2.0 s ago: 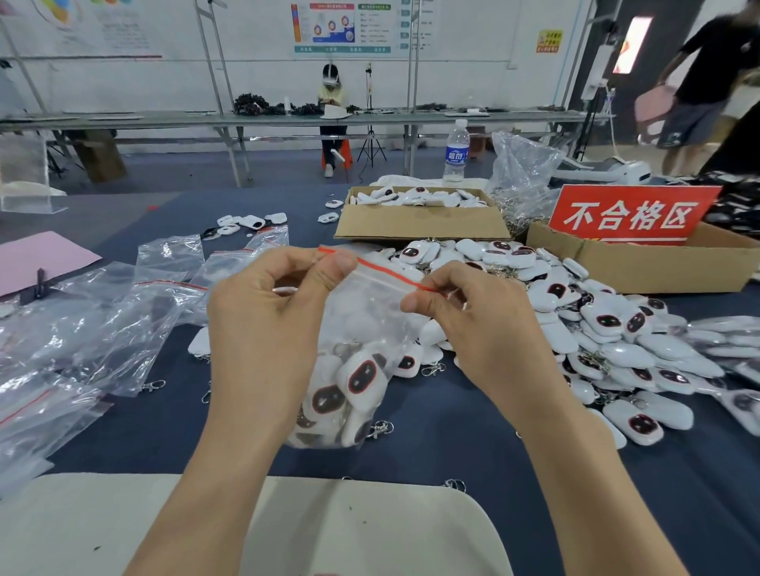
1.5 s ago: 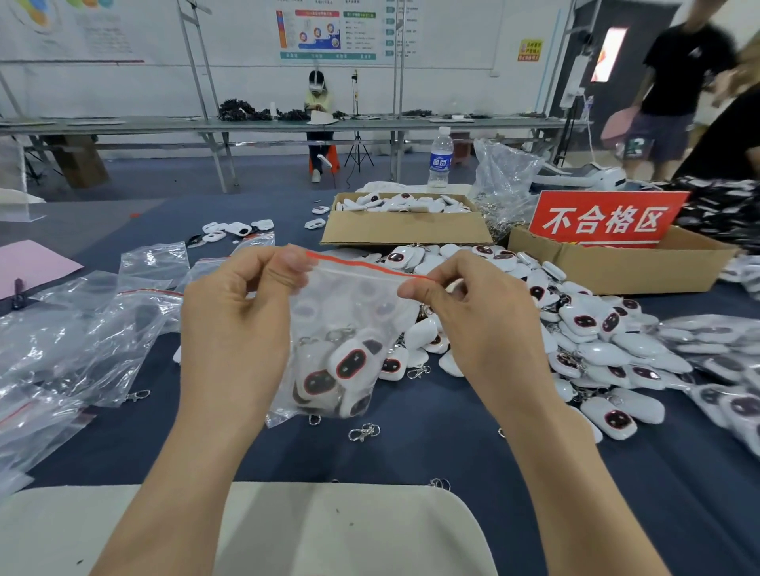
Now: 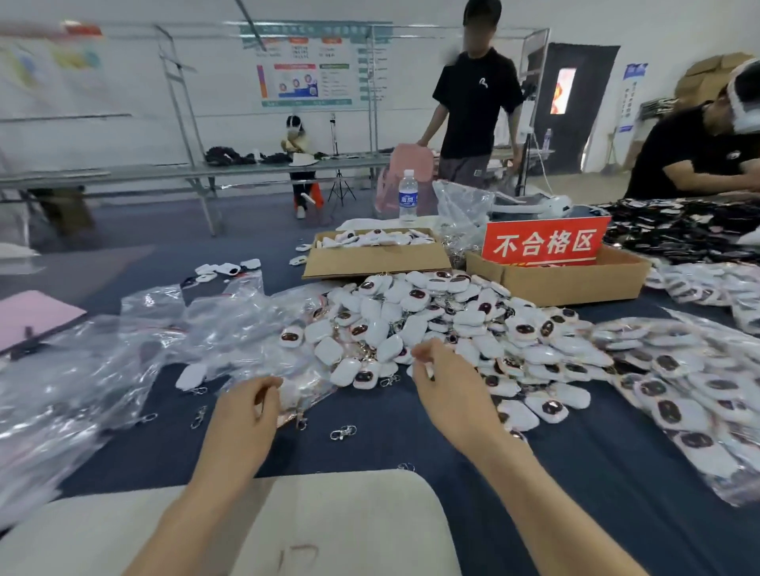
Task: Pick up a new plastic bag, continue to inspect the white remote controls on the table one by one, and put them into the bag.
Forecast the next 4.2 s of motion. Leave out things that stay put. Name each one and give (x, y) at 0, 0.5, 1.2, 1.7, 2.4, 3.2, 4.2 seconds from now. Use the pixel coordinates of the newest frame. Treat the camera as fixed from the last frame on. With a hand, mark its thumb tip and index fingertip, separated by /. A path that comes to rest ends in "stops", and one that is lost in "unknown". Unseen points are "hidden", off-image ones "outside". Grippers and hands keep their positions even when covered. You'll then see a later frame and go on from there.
clear zip bag with red strip: hidden hidden (216, 326) (344, 469) (346, 427) (465, 453) (465, 462)
empty clear zip bag with red strip: hidden hidden hidden hidden (327, 405) (175, 422) (183, 424)
left hand: (273, 389)/(284, 383) (277, 334)/(277, 328) (211, 345)/(220, 333) (270, 413)/(310, 385) (277, 455)/(326, 445) (274, 414)/(270, 405) (354, 409)/(348, 424)
right hand: (418, 357)/(415, 349) (352, 388)/(337, 387) (366, 385)/(348, 380) (373, 370)/(371, 379) (378, 340)/(360, 361) (489, 418)/(488, 393) (441, 396)/(431, 361)

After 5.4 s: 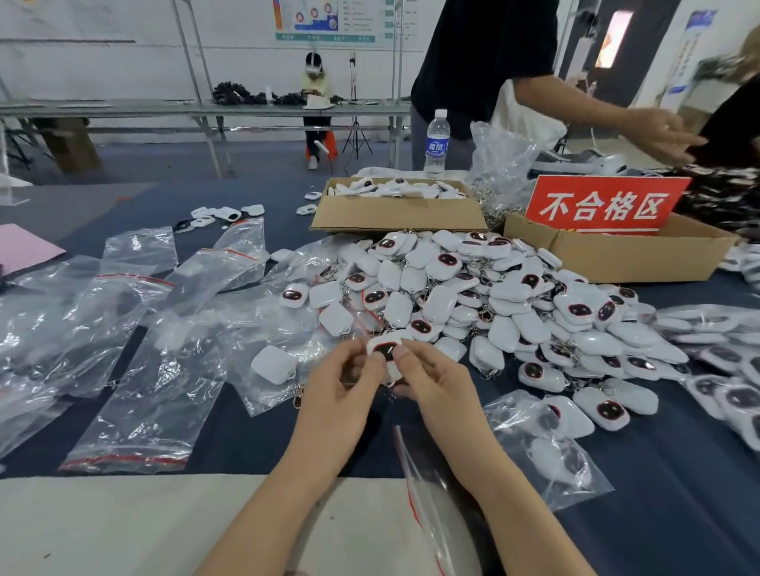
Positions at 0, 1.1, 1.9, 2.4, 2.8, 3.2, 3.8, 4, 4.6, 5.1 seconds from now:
left hand: (378, 352)/(392, 348) (383, 355)/(394, 348) (398, 372)/(393, 345) (387, 357)/(395, 350) (389, 355)/(397, 346) (377, 355)/(379, 340) (393, 373)/(395, 346) (380, 359)/(387, 356) (394, 366)/(392, 334) (374, 349)/(378, 346)
right hand: (395, 348)/(381, 342) (398, 348)/(385, 341) (400, 355)/(387, 349) (394, 354)/(385, 347) (400, 352)/(390, 339) (381, 372)/(366, 337) (402, 358)/(384, 336) (399, 360)/(382, 337) (401, 356)/(393, 343) (390, 369)/(390, 350)

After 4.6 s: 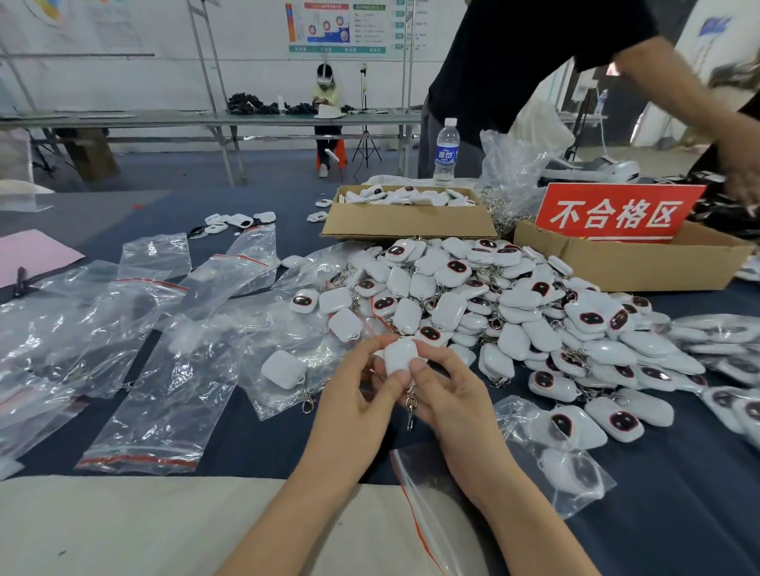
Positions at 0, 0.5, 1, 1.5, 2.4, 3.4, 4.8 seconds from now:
left hand: (404, 372)/(402, 340) (384, 355)/(388, 351) (398, 372)/(399, 344) (391, 364)/(398, 351) (387, 363)/(390, 334) (377, 365)/(387, 357) (394, 373)/(401, 361)
right hand: (411, 362)/(403, 349) (400, 375)/(400, 356) (403, 363)/(401, 354) (401, 358)/(403, 363) (395, 379)/(388, 341) (405, 368)/(403, 363) (419, 360)/(398, 364)

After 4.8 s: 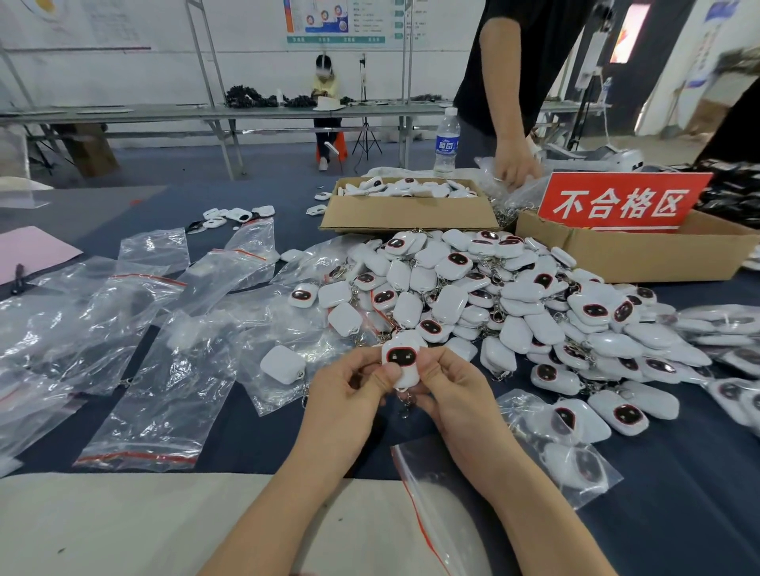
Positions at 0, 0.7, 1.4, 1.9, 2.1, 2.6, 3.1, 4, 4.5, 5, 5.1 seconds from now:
clear zip bag with red strip: (518, 469) (518, 469) (518, 469) (518, 469) (518, 469) (525, 465) (491, 438) (452, 521) (466, 545) stops
white keychain remote: (400, 362) (390, 366) (400, 359) (398, 350) (366, 334) (374, 462) (410, 462) (469, 526) (505, 564) stops
white keychain remote: hidden hidden hidden hidden (385, 364) (385, 364) (385, 364) (385, 364) (382, 345) (376, 377) (377, 377)
left hand: (393, 366)/(400, 354) (383, 355)/(404, 359) (399, 359)/(418, 351) (402, 361)/(412, 343) (363, 346)/(375, 335) (372, 481)/(386, 465) (417, 470)/(404, 477) (317, 413)/(366, 406) (379, 359)/(384, 326) (372, 374)/(383, 357) (371, 372)/(381, 355)
right hand: (418, 353)/(398, 357) (403, 355)/(393, 363) (412, 351)/(395, 356) (416, 349)/(396, 346) (425, 322)/(411, 307) (442, 480)/(458, 502) (433, 471)/(431, 492) (411, 469)/(396, 474) (407, 423)/(389, 407) (389, 375)/(383, 363) (388, 377)/(384, 365)

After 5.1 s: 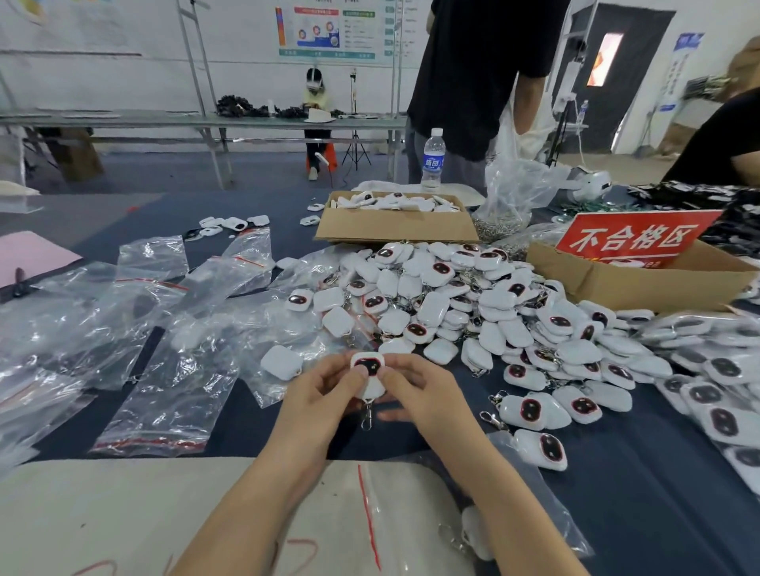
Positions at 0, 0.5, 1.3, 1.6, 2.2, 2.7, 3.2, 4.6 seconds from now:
left hand: (363, 368)/(372, 353) (366, 374)/(373, 360) (376, 391)/(376, 365) (376, 382)/(372, 359) (375, 375)/(373, 368) (368, 374)/(366, 362) (372, 372)/(378, 356) (361, 379)/(378, 351)

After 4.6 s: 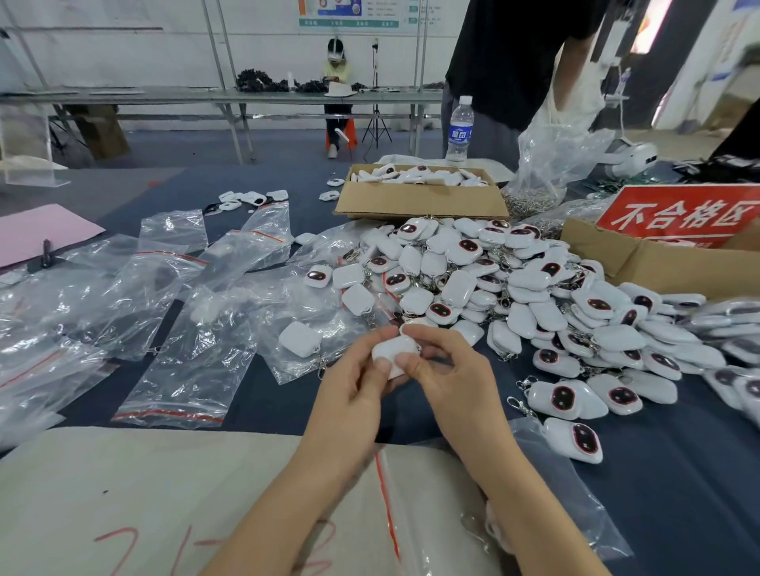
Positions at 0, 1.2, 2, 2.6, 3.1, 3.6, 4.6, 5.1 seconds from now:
clear zip bag with red strip: (468, 499) (481, 524) (507, 518) (465, 496) stops
white keychain remote: (395, 354) (350, 447) (457, 506) (462, 527) stops
white keychain remote: (418, 327) (418, 327) (418, 327) (418, 327) (423, 330) (401, 353) (409, 359) (409, 359)
left hand: (382, 357)/(401, 328) (360, 449)/(383, 413) (412, 447)/(426, 418) (363, 399)/(382, 401) (430, 343)/(413, 317) (399, 346)/(411, 346) (404, 353)/(412, 344) (410, 368)/(416, 343)
right hand: (394, 356)/(402, 330) (428, 432)/(412, 459) (441, 402)/(417, 409) (446, 357)/(419, 326) (461, 353)/(456, 329) (410, 347)/(410, 342) (416, 351)/(415, 343) (415, 350)/(417, 344)

